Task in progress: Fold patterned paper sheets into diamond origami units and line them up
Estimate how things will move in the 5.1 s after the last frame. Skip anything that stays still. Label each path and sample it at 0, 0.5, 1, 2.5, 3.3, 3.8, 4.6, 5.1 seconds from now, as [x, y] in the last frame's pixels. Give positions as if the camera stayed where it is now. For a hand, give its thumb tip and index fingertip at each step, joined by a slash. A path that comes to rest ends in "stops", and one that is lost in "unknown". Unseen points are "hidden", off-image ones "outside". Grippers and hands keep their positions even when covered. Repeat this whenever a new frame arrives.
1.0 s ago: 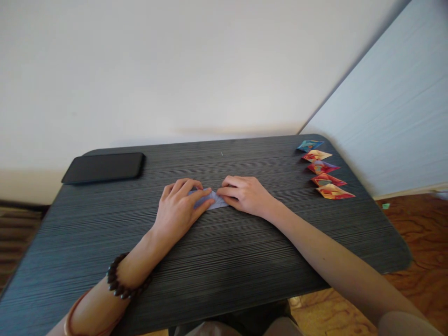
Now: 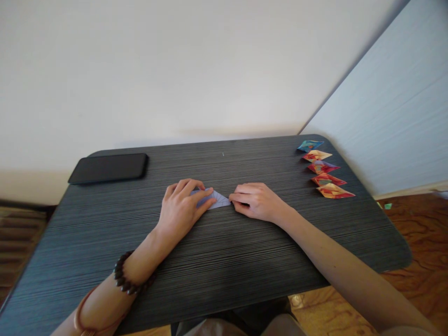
light blue folded origami paper: [211, 200] [211, 200] [212, 199] [214, 189] [215, 187] stops
left hand: [212, 199]/[213, 190] [212, 200]/[212, 191] [212, 200]/[211, 188] [211, 208]/[217, 190] [210, 205]/[216, 194] [209, 207]/[216, 191] [210, 210]/[215, 194] [208, 210]/[219, 195]
right hand: [235, 201]/[231, 203] [226, 199]/[219, 195] [231, 200]/[226, 201] [221, 203]/[220, 201] [222, 192]/[228, 190] [232, 189]/[228, 189] [224, 188]/[229, 190] [223, 188]/[230, 188]

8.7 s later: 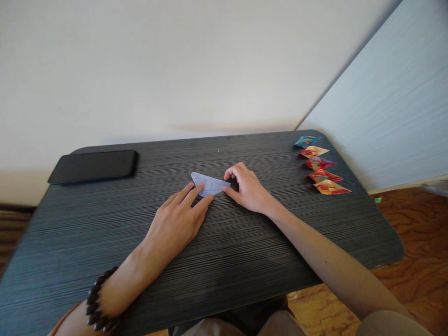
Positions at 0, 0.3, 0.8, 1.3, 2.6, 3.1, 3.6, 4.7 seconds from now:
light blue folded origami paper: [209, 185] [210, 184] [209, 185] [211, 191] [211, 202] [210, 205] stops
left hand: [205, 209]/[212, 198] [204, 211]/[210, 199] [203, 212]/[210, 199] [202, 202]/[206, 194] [203, 198]/[205, 194] [203, 202]/[202, 198] [193, 205]/[201, 199] [188, 219]/[206, 201]
right hand: [227, 188]/[226, 180] [227, 188]/[226, 180] [227, 187]/[226, 181] [228, 187]/[219, 179] [219, 198]/[215, 192] [217, 200]/[215, 195] [219, 201]/[216, 196] [220, 203]/[219, 203]

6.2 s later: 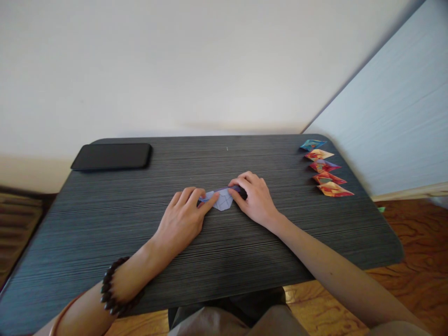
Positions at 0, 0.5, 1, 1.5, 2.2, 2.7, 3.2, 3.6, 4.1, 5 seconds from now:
light blue folded origami paper: [221, 198] [220, 193] [221, 197] [216, 196] [220, 198] [220, 199] [222, 202] [222, 198] [219, 188] [221, 188]
left hand: [202, 207]/[219, 195] [211, 189]/[216, 182] [213, 193]/[220, 184] [216, 195]/[215, 178] [218, 196]/[218, 197] [207, 196]/[213, 195] [201, 205]/[219, 198] [205, 205]/[215, 194] [201, 196]/[211, 191] [209, 196]/[211, 194]
right hand: [231, 190]/[230, 187] [229, 193]/[228, 187] [232, 188]/[228, 191] [228, 195]/[226, 192] [226, 199]/[226, 190] [228, 197]/[229, 196] [228, 199]/[229, 197] [230, 197]/[231, 194] [233, 194]/[226, 192] [231, 193]/[232, 193]

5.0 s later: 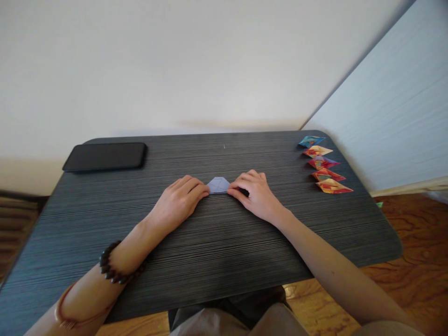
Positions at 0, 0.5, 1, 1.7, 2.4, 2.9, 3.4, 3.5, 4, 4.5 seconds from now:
left hand: [206, 195]/[209, 193] [206, 195]/[209, 192] [205, 197]/[209, 194] [206, 194]/[206, 195] [206, 192]/[201, 189] [205, 190]/[203, 187] [201, 194]/[221, 197] stops
right hand: [229, 191]/[230, 192] [228, 190]/[235, 192] [229, 199]/[235, 196] [230, 192]/[237, 194] [230, 190]/[233, 187] [231, 189]/[233, 188] [231, 190]/[233, 187] [231, 189]/[233, 187] [230, 192]/[232, 185] [236, 193]/[234, 184]

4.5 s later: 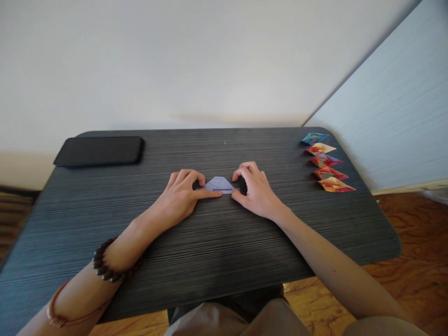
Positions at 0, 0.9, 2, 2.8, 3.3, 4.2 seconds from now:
left hand: [201, 191]/[222, 195] [201, 191]/[221, 194] [207, 193]/[219, 193] [204, 190]/[216, 189] [194, 190]/[214, 188] [204, 188]/[208, 189]
right hand: [236, 190]/[234, 181] [241, 191]/[235, 182] [228, 190]/[230, 186] stops

